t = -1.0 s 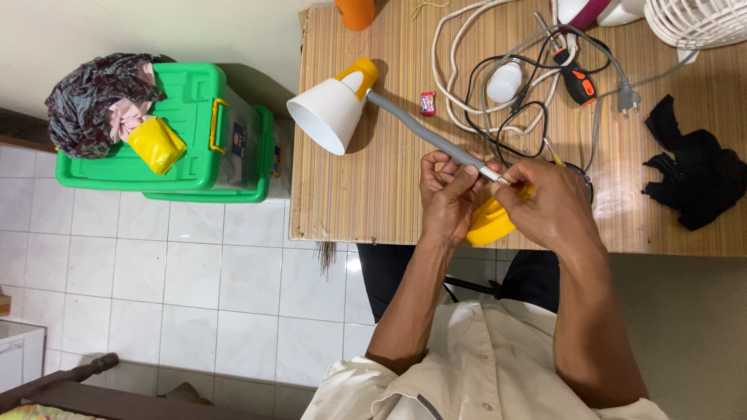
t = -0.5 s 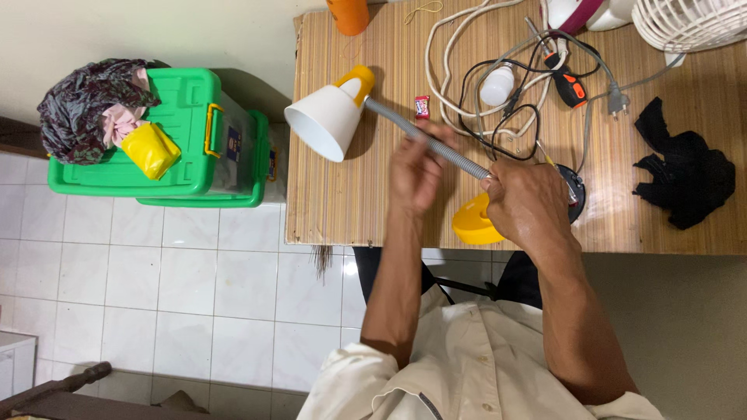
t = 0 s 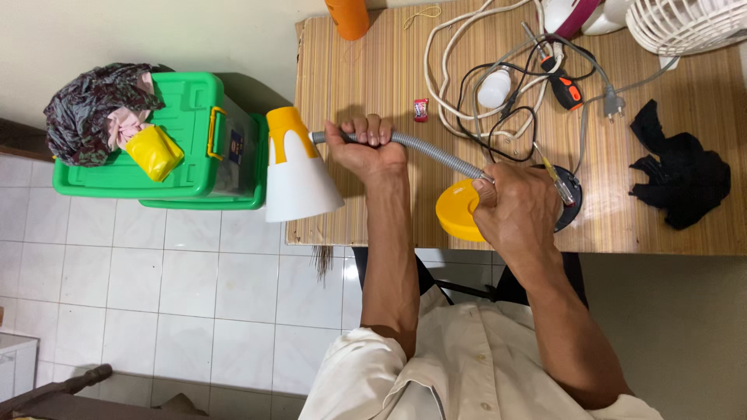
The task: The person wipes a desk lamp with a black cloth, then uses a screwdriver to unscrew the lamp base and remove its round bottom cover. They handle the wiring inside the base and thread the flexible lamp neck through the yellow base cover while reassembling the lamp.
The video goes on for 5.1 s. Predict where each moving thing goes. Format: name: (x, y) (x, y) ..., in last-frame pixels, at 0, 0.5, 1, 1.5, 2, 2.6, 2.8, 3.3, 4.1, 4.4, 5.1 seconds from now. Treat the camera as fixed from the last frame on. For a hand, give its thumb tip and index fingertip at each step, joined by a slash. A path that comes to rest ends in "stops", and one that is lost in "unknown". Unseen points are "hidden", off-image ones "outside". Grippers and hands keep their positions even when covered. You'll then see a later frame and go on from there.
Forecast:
yellow and white lamp head with flexible gray neck: (299, 163) (272, 131) (265, 142) (324, 135) (316, 132) (315, 132) (315, 133) (315, 139) (315, 143) stops
round yellow lamp base cover: (466, 210) (466, 210) (466, 210) (466, 210) (466, 210) (509, 202) (523, 200) stops
left hand: (321, 124)/(346, 132) (368, 118)/(406, 116) (447, 139)/(451, 126) (474, 164)/(465, 146) (466, 155)/(456, 142) (461, 158)/(448, 141) (459, 159)/(447, 142) (465, 162)/(451, 145) (468, 166)/(455, 148) stops
right hand: (477, 182)/(488, 175) (471, 189)/(476, 172) (484, 168)/(497, 161) (479, 172)/(490, 161) (533, 173)/(554, 145) (508, 204)/(515, 184) (512, 197)/(520, 182) (503, 198)/(517, 182) (504, 199)/(518, 182) (508, 198)/(522, 180) (491, 196)/(504, 180)

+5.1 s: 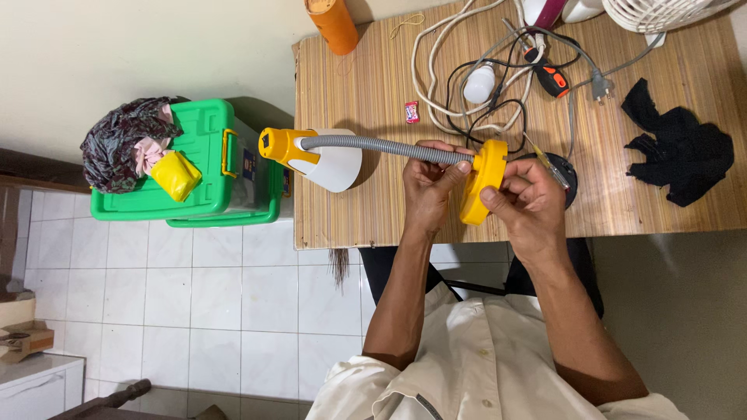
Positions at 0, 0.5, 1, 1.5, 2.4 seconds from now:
round yellow lamp base cover: (483, 182) (483, 185) (487, 186) (491, 187) (499, 182)
left hand: (465, 164)/(451, 148) (464, 168)/(450, 150) (466, 170)/(454, 153) (458, 163)/(454, 152) (445, 155)/(445, 146)
right hand: (487, 189)/(498, 173) (491, 178)/(498, 166) (490, 177)/(491, 165) (491, 175)/(491, 170) (496, 173)/(502, 167)

